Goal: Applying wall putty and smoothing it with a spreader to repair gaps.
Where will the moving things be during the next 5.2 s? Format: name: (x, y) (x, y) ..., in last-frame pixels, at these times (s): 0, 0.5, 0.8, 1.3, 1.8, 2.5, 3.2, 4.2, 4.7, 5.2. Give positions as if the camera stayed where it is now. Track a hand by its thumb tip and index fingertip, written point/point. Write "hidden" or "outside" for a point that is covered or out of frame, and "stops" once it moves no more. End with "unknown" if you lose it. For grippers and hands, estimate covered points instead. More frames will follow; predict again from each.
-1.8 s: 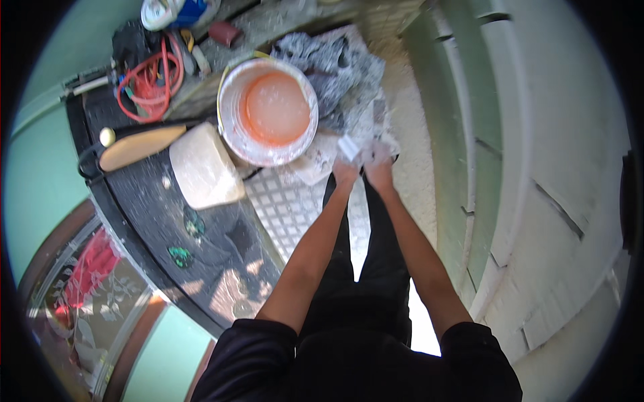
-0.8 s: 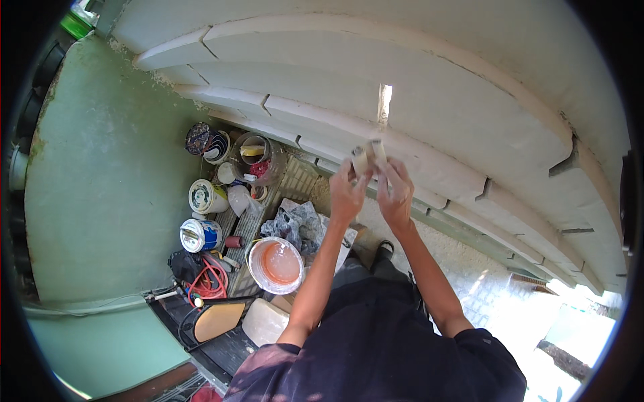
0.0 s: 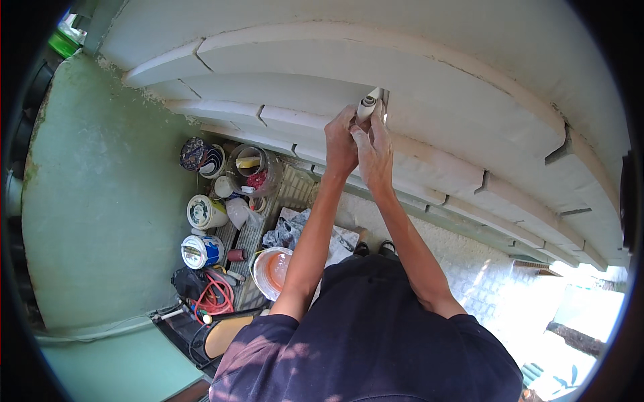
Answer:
curled sheet of sandpaper: (368, 107) (367, 101) (369, 106) (369, 106) (371, 108) (371, 108) (359, 140) (367, 112) (368, 92) (365, 107)
left hand: (368, 120)/(363, 115) (363, 115)/(361, 109) (361, 118)/(361, 112) (360, 119)/(356, 115) (361, 121)/(358, 117) (359, 121)/(359, 119) (356, 153)/(355, 147) (359, 119)/(352, 124) (363, 105)/(353, 111) (362, 114)/(354, 121)
right hand: (356, 132)/(369, 109) (364, 122)/(367, 111) (375, 125)/(381, 109) (363, 141)/(373, 115) (363, 147)/(369, 117) (362, 147)/(370, 114) (370, 172)/(374, 156) (377, 121)/(381, 122) (379, 110)/(384, 110) (377, 119)/(382, 121)

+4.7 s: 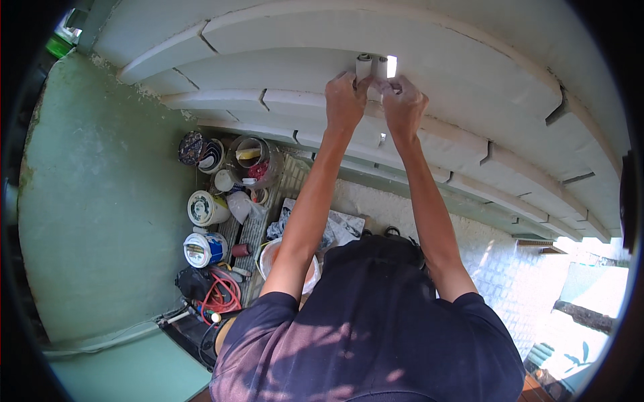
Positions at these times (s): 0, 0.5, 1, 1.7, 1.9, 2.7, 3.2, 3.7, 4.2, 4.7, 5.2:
curled sheet of sandpaper: (371, 71) (370, 86) (376, 91) (404, 212) (401, 214) (455, 126) (461, 107) (428, 109) (425, 90) (416, 102) (413, 100)
left hand: (367, 84)/(357, 90) (367, 93)/(360, 100) (375, 105)/(367, 112) (401, 226)/(398, 223) (399, 235)/(400, 228) (374, 230)/(372, 222) (356, 234)/(354, 227) (340, 240)/(338, 236) (332, 252)/(332, 251) (326, 269)/(324, 271) (322, 269)/(323, 269)
right hand: (384, 87)/(388, 88) (383, 96)/(387, 99) (392, 106)/(394, 105) (399, 216)/(394, 217) (397, 221)/(399, 219) (453, 127)/(441, 118) (457, 116)/(444, 103) (423, 117)/(410, 106) (421, 97)/(404, 80) (418, 109)/(395, 93) (416, 111)/(395, 93)

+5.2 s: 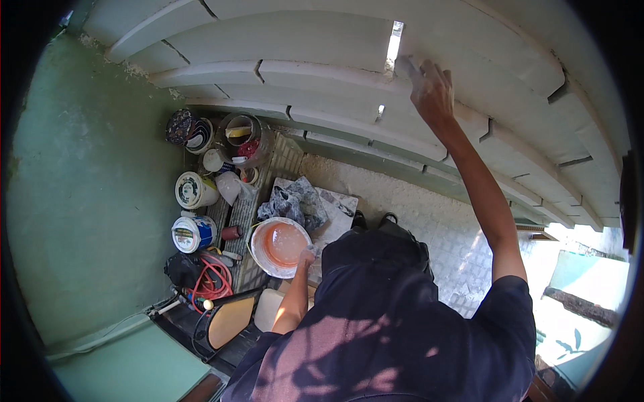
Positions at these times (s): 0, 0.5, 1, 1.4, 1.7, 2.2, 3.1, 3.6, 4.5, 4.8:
curled sheet of sandpaper: (419, 73) (421, 75) (412, 74) (428, 76) (422, 75) (432, 81) (421, 74) (420, 73) (432, 69) (440, 64)
left hand: (316, 249)/(317, 248) (318, 247)/(317, 249) (318, 251)/(316, 251) (320, 244)/(320, 247) (319, 249)/(317, 250) (316, 242)/(317, 242) (319, 250)/(318, 249) (318, 244)/(319, 245) (320, 250)/(319, 253) (318, 234)/(320, 237)
right hand: (422, 85)/(402, 65) (419, 79)/(399, 63) (417, 82)/(396, 64) (424, 85)/(408, 67) (423, 85)/(408, 68) (431, 89)/(414, 72) (422, 82)/(407, 69) (420, 79)/(405, 66) (434, 78)/(419, 65) (435, 81)/(420, 64)

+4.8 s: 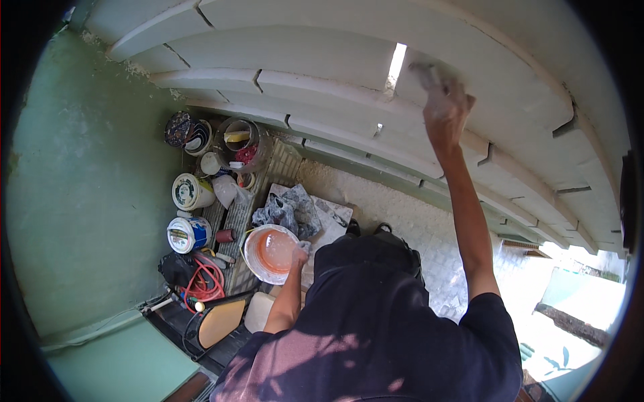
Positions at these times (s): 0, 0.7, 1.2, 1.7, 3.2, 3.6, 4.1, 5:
curled sheet of sandpaper: (437, 80) (420, 88) (463, 87) (494, 116) (383, 159) (364, 145) (393, 129) (430, 36)
left hand: (308, 244)/(310, 247) (305, 253)/(306, 255) (299, 246)/(301, 247) (305, 236)/(308, 236) (387, 185)/(374, 155) (373, 158)/(357, 131) (401, 137)/(375, 115) (432, 67)/(397, 5)
right hand: (431, 98)/(415, 80) (421, 99)/(404, 82) (445, 94)/(441, 77) (486, 113)/(492, 103) (384, 175)/(381, 149) (376, 185)/(368, 168) (404, 173)/(395, 156) (442, 187)/(432, 165)

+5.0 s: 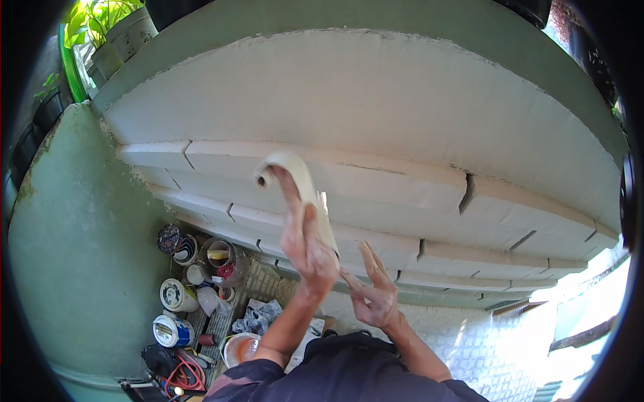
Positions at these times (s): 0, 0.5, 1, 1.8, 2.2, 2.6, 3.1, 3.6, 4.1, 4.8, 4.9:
curled sheet of sandpaper: (302, 196) (419, 96) (437, 105) (374, 136) (355, 151) (344, 149) (400, 167) (326, 152) (242, 147) (230, 161) (272, 156)
left hand: (304, 215)/(282, 181) (427, 128)/(436, 83) (441, 140)/(463, 100) (370, 173)/(397, 147) (363, 187)/(367, 173) (347, 178)/(346, 171) (408, 209)/(409, 201) (349, 180)/(347, 173) (260, 167)/(259, 157) (249, 171)/(252, 162) (274, 179)/(285, 160)
right hand: (360, 288)/(343, 273) (383, 298)/(374, 285) (386, 311)/(379, 299) (391, 313)/(386, 299) (398, 318)/(393, 304) (394, 319)/(389, 305) (390, 317)/(385, 303) (385, 323)/(382, 314) (414, 358)/(413, 358) (404, 345)/(401, 341) (406, 347)/(403, 343)

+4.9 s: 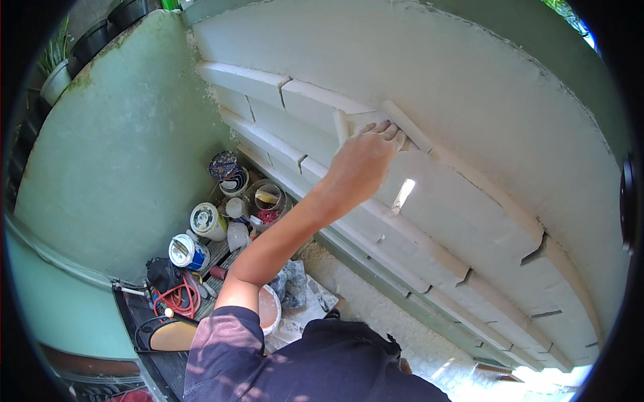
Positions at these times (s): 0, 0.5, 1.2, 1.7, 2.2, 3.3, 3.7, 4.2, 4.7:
curled sheet of sandpaper: (380, 128) (300, 100) (398, 146) (381, 136) (368, 118) (399, 108) (339, 113) (429, 160) (488, 210)
left hand: (373, 151)/(391, 136) (307, 117)/(318, 96) (397, 169)/(407, 142) (365, 154)/(391, 131) (356, 137)/(380, 114) (343, 115)/(362, 95) (351, 135)/(370, 113) (423, 186)/(443, 161) (465, 220)/(491, 196)
right hand: (396, 358)/(395, 353) (389, 361)/(391, 355) (392, 361)/(393, 353) (381, 373)/(383, 369) (386, 370)/(387, 364) (364, 391)/(365, 386) (385, 372)/(381, 370) (374, 380)/(373, 373) (369, 379)/(371, 373)

